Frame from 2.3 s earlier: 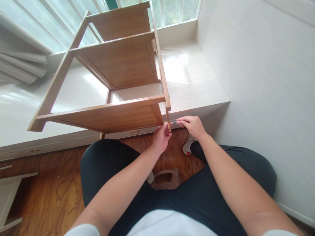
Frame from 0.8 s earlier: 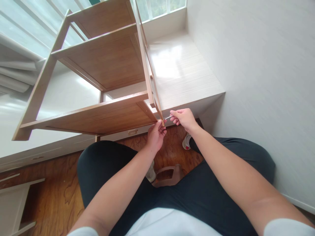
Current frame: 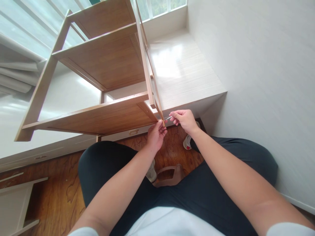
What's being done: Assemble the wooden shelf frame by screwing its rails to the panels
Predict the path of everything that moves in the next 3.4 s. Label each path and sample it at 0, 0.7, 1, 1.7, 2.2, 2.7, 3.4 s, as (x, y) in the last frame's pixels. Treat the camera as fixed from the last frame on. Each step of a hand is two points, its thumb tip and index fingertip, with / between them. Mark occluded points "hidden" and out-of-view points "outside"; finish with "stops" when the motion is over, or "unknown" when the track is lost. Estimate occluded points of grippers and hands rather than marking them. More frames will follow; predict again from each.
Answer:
small metal hex key: (169, 118) (168, 119) (168, 119) (170, 120) (169, 121) (169, 122) (178, 159)
right hand: (169, 112)/(170, 116) (172, 118)/(170, 116) (173, 117)/(170, 116) (173, 120)/(170, 117) (172, 120)/(170, 118) (171, 122)/(169, 122) (169, 120)/(167, 121)

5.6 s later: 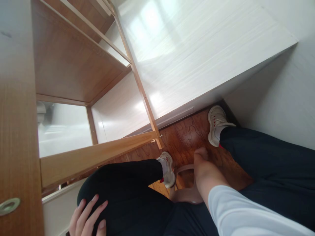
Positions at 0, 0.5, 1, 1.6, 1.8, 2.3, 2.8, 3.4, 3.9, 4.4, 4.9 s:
small metal hex key: hidden hidden (180, 143) (182, 153) (176, 140) (172, 130) (170, 130) (168, 132) (167, 134) (167, 134) (163, 140)
right hand: (188, 144)/(190, 142) (187, 145)/(190, 145) (175, 142)/(178, 138) (186, 150)/(189, 151) (181, 138)/(179, 138) (175, 129)/(177, 133) (172, 129)/(171, 132) (172, 131)/(170, 132) (170, 131)/(168, 133) (169, 135)/(170, 135) (161, 137)/(162, 135)

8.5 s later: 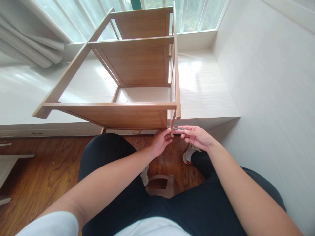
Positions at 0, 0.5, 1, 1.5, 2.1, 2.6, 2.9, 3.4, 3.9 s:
left hand: (173, 129)/(173, 129) (172, 129)/(173, 129) (173, 129)/(173, 129) (172, 129)/(173, 129) (172, 130)/(174, 129) (171, 133)/(174, 130) (171, 143)/(177, 134) (175, 153)/(181, 148) (175, 154)/(182, 150)
right hand: (183, 132)/(178, 128) (183, 131)/(180, 129) (180, 127)/(180, 127) (181, 128)/(180, 129) (180, 129)/(182, 139) (183, 128)/(181, 130) (184, 132)/(180, 129) (181, 136)/(180, 131) (183, 128)/(186, 138)

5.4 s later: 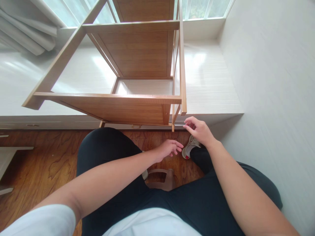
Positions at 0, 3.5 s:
right hand: (184, 126)/(185, 125) (179, 124)/(181, 134)

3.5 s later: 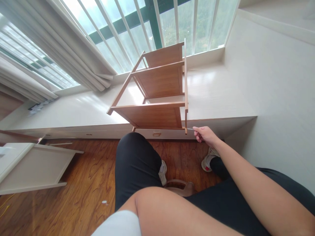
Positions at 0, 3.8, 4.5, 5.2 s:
right hand: (192, 126)/(195, 136) (196, 133)/(194, 128) (194, 125)/(196, 136) (192, 126)/(193, 132)

